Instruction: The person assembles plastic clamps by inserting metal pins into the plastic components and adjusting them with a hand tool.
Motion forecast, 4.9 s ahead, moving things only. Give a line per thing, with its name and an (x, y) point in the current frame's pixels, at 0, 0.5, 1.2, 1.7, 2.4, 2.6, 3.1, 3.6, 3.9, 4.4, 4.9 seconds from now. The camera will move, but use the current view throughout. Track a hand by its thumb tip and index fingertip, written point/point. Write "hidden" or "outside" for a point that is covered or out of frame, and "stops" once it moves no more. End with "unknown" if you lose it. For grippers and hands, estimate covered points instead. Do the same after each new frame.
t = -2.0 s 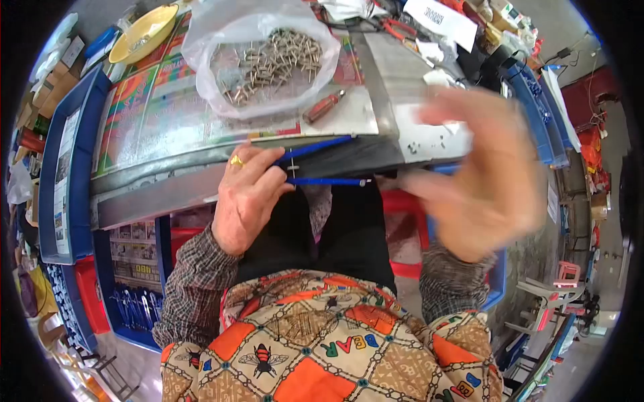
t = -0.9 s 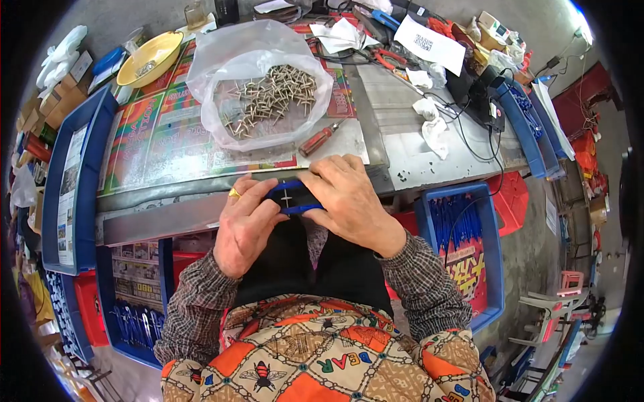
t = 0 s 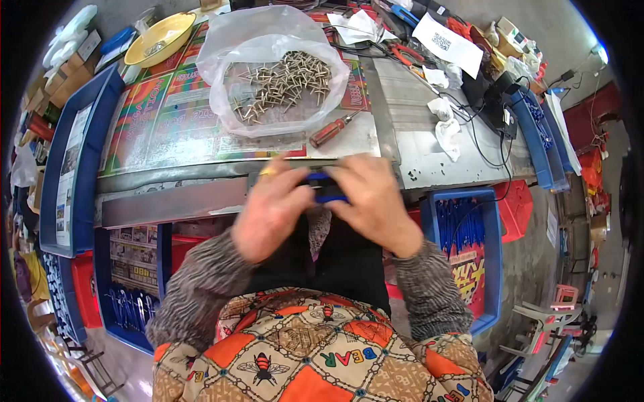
blue two-legged plastic clamp with metal cross pin: (325, 188) (318, 191) (347, 185) (338, 187) (295, 193) (349, 183) (342, 184) (345, 184) (314, 189) (313, 207) (311, 202)
left hand: (306, 204)/(302, 197) (302, 204)/(298, 198) (323, 199)/(319, 193) (319, 201)/(313, 196) (286, 204)/(281, 199) (332, 194)/(328, 190) (318, 194)/(317, 187) (321, 191)/(322, 193) (301, 195)/(296, 195) (287, 218)/(297, 199) (310, 222)/(306, 212)
right hand: (333, 205)/(333, 173) (327, 206)/(325, 174) (346, 202)/(345, 172) (343, 202)/(343, 177) (303, 206)/(304, 182) (347, 198)/(353, 177) (342, 196)/(346, 177) (344, 198)/(350, 180) (320, 200)/(329, 186) (311, 224)/(320, 206) (306, 208)/(305, 195)

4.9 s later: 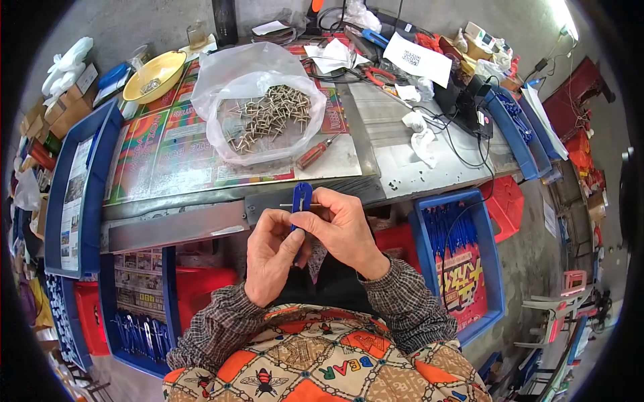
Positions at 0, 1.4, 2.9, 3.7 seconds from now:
blue two-legged plastic clamp with metal cross pin: (300, 213) (297, 211) (300, 208) (280, 208)
left hand: (301, 231)/(297, 223) (297, 230)/(293, 227) (299, 229)/(295, 226) (279, 225)/(276, 222)
right hand: (295, 217)/(294, 208) (292, 208)/(295, 207) (292, 205)/(298, 204) (303, 198)/(301, 200)

